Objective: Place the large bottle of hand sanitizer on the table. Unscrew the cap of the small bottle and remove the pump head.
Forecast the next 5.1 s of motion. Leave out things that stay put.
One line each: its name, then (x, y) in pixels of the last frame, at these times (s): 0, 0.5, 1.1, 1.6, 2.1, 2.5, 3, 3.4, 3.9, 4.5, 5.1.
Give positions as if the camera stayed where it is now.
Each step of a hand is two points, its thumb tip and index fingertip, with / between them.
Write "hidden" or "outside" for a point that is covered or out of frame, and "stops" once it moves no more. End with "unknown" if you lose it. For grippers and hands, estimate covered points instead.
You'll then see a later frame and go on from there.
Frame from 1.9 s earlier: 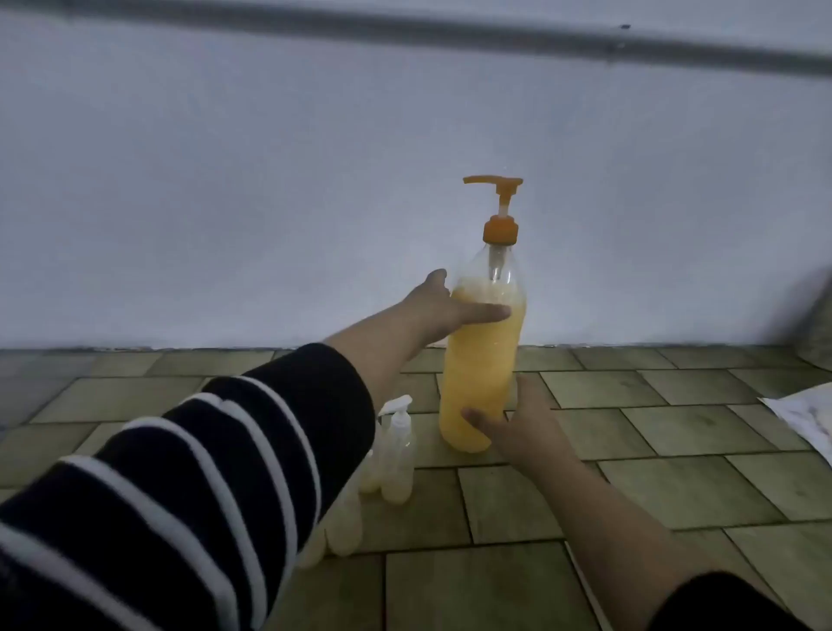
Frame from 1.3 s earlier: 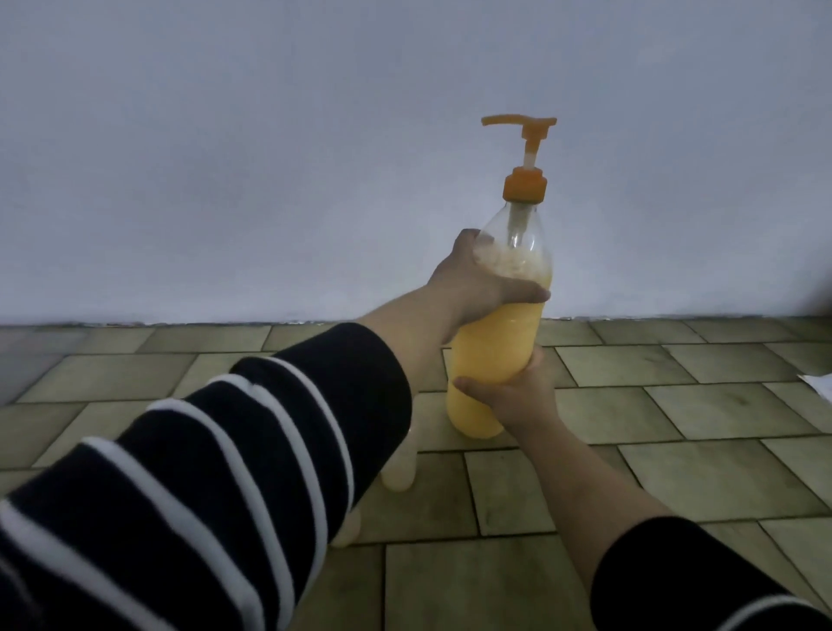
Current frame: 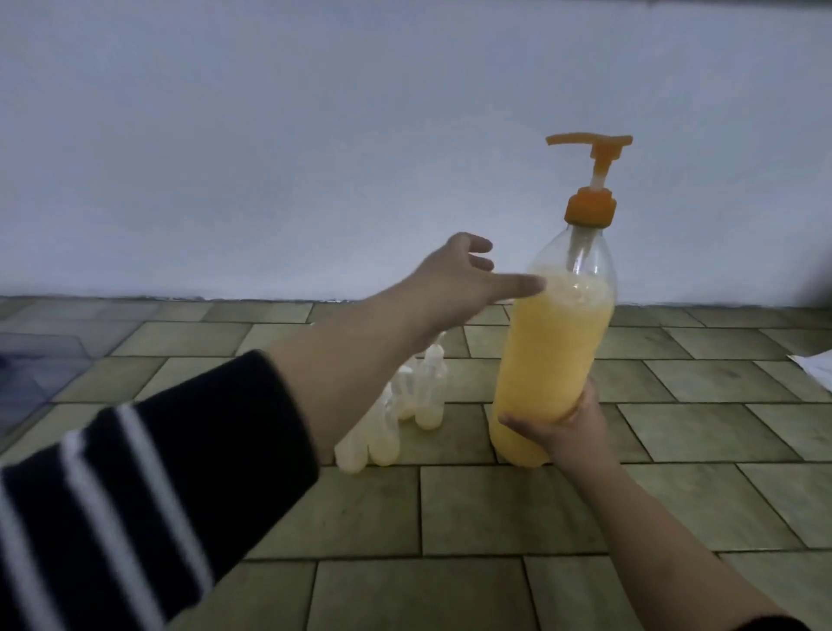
small clear bottle: hidden (371, 427) (372, 429) (406, 441) (437, 430) (434, 437) (435, 446) stops
small clear bottle: (382, 432) (382, 432) (382, 432) (382, 432) (382, 432) (382, 432) (382, 432) (382, 432) (348, 430) (356, 430) (391, 415)
white pump head: hidden (374, 381) (373, 381) (408, 385) (453, 379) (565, 374) (518, 508) (516, 513) stops
white pump head: hidden (342, 386) (342, 386) (342, 386) (342, 386) (342, 386) (342, 386) (342, 386) (345, 391) (358, 369) (422, 344)
left hand: (549, 281)/(492, 243) (290, 484)/(270, 453) (401, 478)/(361, 417) (417, 451)/(434, 448) (455, 436)/(457, 405) (445, 439)/(437, 418) (457, 458)/(427, 413) (373, 475)/(338, 455) (369, 430)/(342, 412) (389, 442)/(383, 413) (418, 436)/(414, 394)
right hand: (500, 414)/(567, 362) (486, 484)/(502, 455) (362, 388)/(373, 377) (439, 392)/(426, 369) (427, 399)/(453, 340) (557, 393)/(595, 363) (505, 524)/(518, 504) (506, 544)/(517, 508) (506, 559)/(556, 500) (378, 374)/(378, 345) (400, 364)/(427, 285)

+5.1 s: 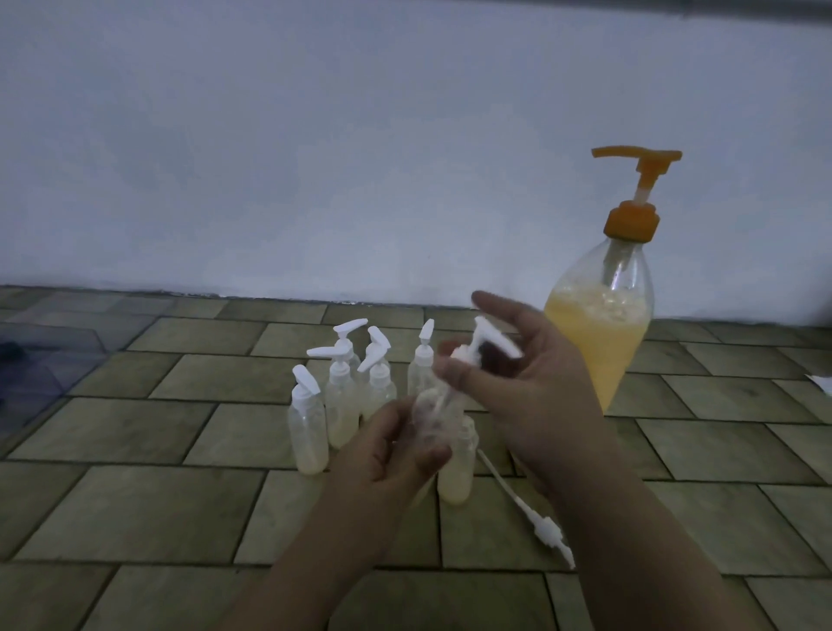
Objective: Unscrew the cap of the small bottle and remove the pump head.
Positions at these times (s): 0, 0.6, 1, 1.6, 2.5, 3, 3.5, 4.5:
small clear bottle: (429, 427) (406, 446) stops
small clear bottle: (308, 436) (308, 436) (308, 436) (293, 439) (386, 414) (349, 459) (357, 465) (355, 472)
small clear bottle: (342, 411) (342, 411) (342, 411) (342, 411) (342, 411) (342, 411) (342, 411) (285, 387)
white pump head: (468, 356) (601, 490) (565, 513) hidden hidden (560, 528) stops
white pump head: (303, 389) (303, 389) (303, 389) (278, 383) (420, 347) (666, 371) (567, 509) (566, 508)
white pump head: (338, 366) (338, 366) (338, 366) (338, 366) (338, 366) (338, 366) (338, 366) (262, 342)
left hand: (452, 449)/(448, 405) (428, 451)/(409, 421) (348, 468)/(290, 448) (326, 428)/(299, 415) (414, 437)/(401, 385) (370, 449)/(350, 436) (379, 484)/(362, 439) (307, 381)/(282, 372)
right hand: (439, 374)/(465, 295) (581, 485)/(613, 502) (548, 512)/(560, 515) (489, 441)/(483, 428) (415, 373)/(447, 296) (654, 396)/(694, 370) (558, 513)/(549, 518) (582, 476)/(583, 456)

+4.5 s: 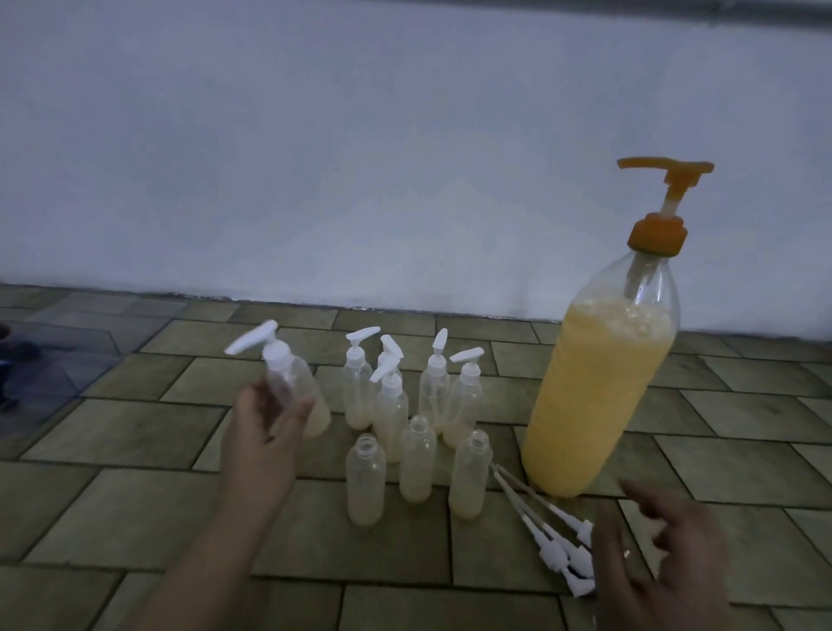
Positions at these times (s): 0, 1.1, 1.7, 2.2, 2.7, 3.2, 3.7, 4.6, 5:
small clear bottle: (298, 397) (396, 384) (315, 476) (327, 476) stops
small clear bottle: (358, 394) (358, 394) (358, 394) (358, 394) (337, 385) (402, 384) (427, 401) (331, 417) (336, 417)
white pump head: (274, 350) (540, 279) (597, 509) (557, 521) (558, 522) (559, 523) (560, 526) (560, 526) hidden
white pump head: (356, 349) (356, 349) (356, 349) (356, 349) (336, 341) (460, 322) (465, 326) (598, 534) (570, 531)
left hand: (319, 390)/(294, 380) (422, 418)/(409, 336) (336, 491)/(322, 450) (289, 430)/(295, 393) (356, 380)/(353, 368) (454, 395)/(443, 344) (452, 408)/(460, 370) (329, 430)/(328, 406) (327, 441)/(343, 409)
right hand: (604, 499)/(604, 477) (533, 308)/(546, 222) (594, 506)/(595, 509) (564, 515)/(566, 515) (589, 511)/(588, 523) (407, 314)/(431, 309) (489, 348)/(523, 253) (604, 534)/(602, 533) (570, 536)/(557, 528)

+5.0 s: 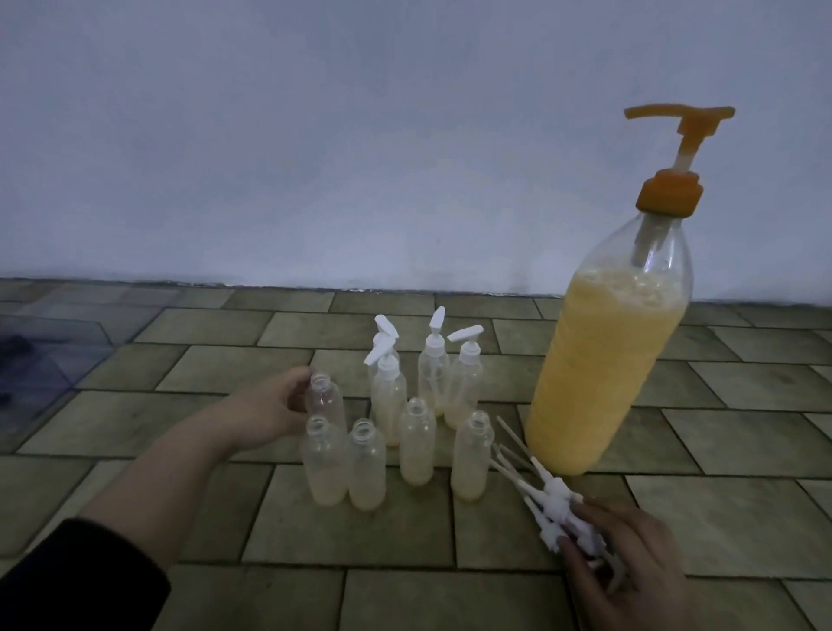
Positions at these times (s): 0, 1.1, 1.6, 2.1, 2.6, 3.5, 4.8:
small clear bottle: (378, 371) (350, 330) (385, 247) (419, 270) (330, 279) (354, 386) (357, 388)
small clear bottle: (389, 406) (389, 406) (389, 406) (389, 406) (389, 406) (389, 406) (452, 336)
white pump head: (385, 328) (337, 281) (448, 170) (483, 188) (523, 336) (567, 500) hidden
white pump head: (386, 359) (386, 359) (386, 359) (386, 359) (386, 359) (386, 359) (466, 253)
left hand: (324, 427)/(339, 394) (356, 341)/(361, 321) (437, 263)/(426, 244) (437, 278)/(449, 270) (376, 285)/(345, 248) (359, 388)/(369, 354) (480, 327)/(472, 302)
right hand: (576, 517)/(563, 508) (594, 512)/(604, 489) (401, 162)/(421, 189) (473, 196)/(511, 143) unknown

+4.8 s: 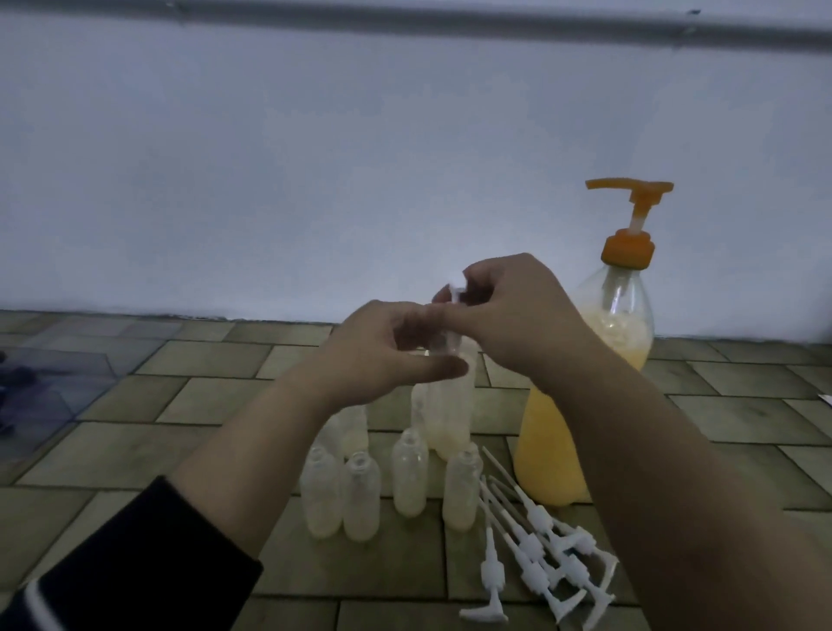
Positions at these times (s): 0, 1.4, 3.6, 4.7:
small clear bottle: (442, 371) (438, 375) (401, 426) (401, 426)
small clear bottle: (424, 414) hidden (412, 322) (440, 324)
white pump head: (455, 297) (518, 270) hidden hidden
white pump head: hidden hidden (401, 268) (469, 238)
left hand: (467, 363)/(460, 340) (465, 339)/(488, 339) (416, 318)/(408, 306) (463, 303)/(464, 304)
right hand: (419, 305)/(443, 314) (505, 290)/(524, 243) (546, 432)/(550, 394) (491, 249)/(534, 188)

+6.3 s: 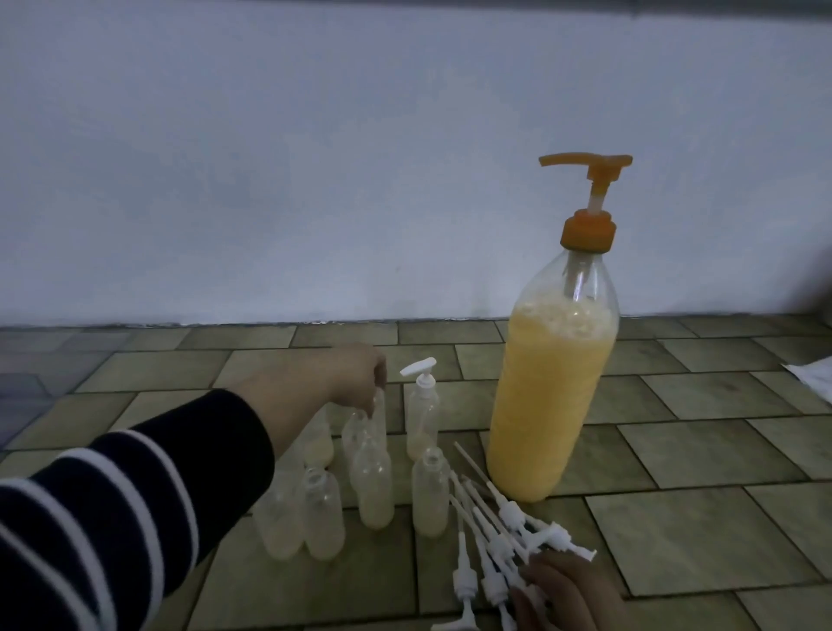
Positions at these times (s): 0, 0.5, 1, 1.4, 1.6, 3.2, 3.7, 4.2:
small clear bottle: (422, 420) (416, 397) (405, 358) (389, 297) (368, 322) (412, 424) (402, 420) (402, 420)
white pump head: (424, 377) (414, 317) (403, 255) (394, 204) (440, 222) hidden hidden hidden

